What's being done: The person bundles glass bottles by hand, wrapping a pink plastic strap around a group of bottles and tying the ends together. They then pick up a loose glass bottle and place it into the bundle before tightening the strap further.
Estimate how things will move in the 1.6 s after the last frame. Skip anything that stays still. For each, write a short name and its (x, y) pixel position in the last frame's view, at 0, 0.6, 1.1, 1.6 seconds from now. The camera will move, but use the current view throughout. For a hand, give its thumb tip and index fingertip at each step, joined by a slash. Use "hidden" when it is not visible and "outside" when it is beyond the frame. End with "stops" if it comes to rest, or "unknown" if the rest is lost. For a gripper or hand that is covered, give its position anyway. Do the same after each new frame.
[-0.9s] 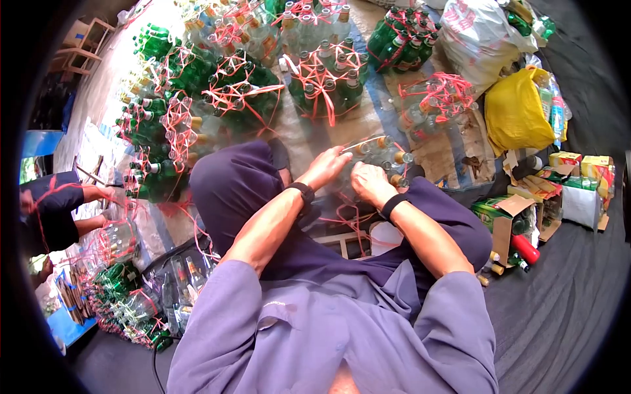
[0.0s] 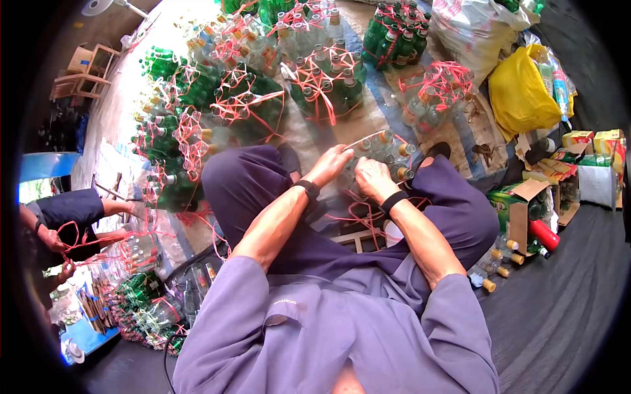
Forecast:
right hand: (364, 178)/(366, 167) (338, 192)/(340, 196) (334, 181)/(326, 182) (333, 185)/(330, 190)

